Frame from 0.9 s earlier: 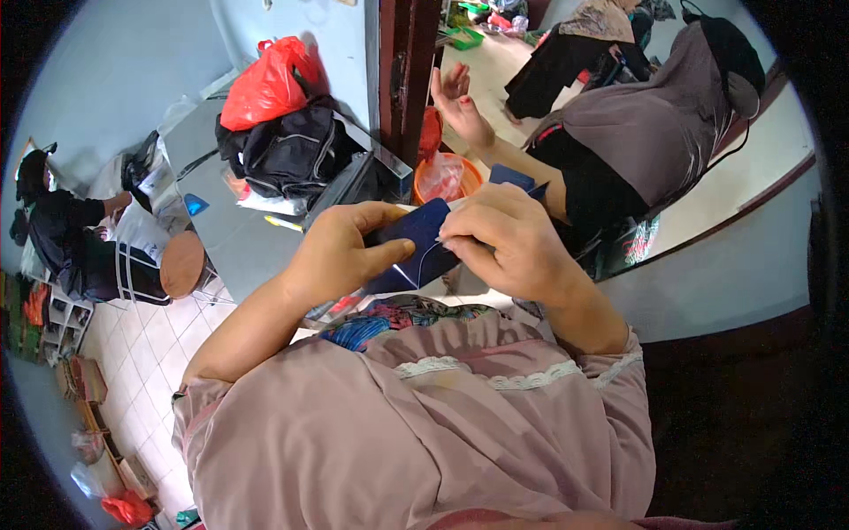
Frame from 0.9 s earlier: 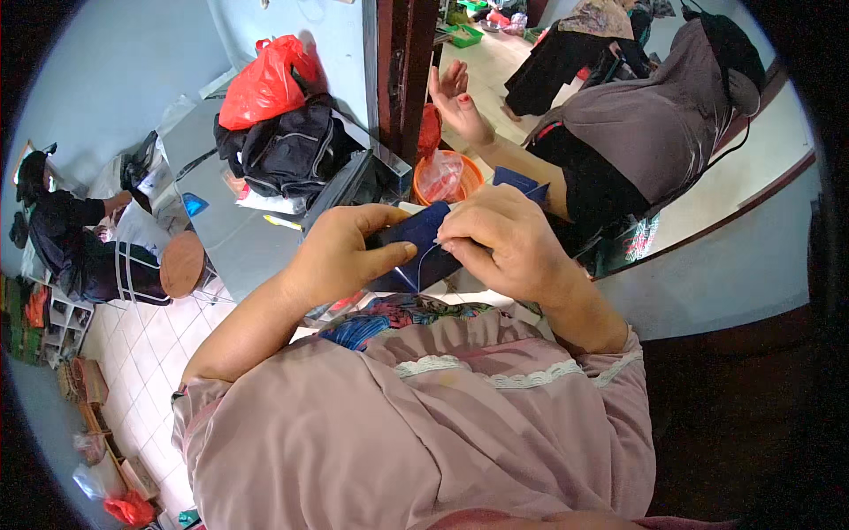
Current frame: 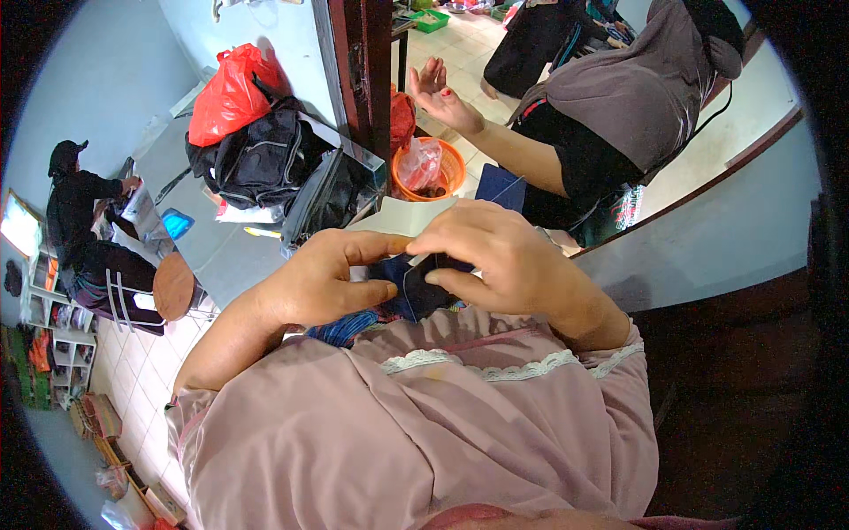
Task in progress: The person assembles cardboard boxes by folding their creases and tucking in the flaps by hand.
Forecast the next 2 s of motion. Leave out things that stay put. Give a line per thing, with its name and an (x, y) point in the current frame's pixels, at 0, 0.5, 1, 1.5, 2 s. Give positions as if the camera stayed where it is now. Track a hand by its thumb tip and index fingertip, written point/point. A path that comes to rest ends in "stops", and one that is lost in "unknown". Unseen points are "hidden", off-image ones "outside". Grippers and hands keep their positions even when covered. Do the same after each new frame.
navy blue cardboard box with white interior: (414, 269) (434, 240) (439, 209) (434, 194) (447, 169)
left hand: (390, 297)/(418, 253) (377, 285)/(399, 241) (402, 269)/(411, 234) (420, 191)/(407, 169) (397, 131)/(396, 107)
right hand: (437, 266)/(435, 261) (482, 191)/(502, 158) (452, 220)/(500, 159) (465, 228)/(512, 126) (494, 167)/(509, 137)

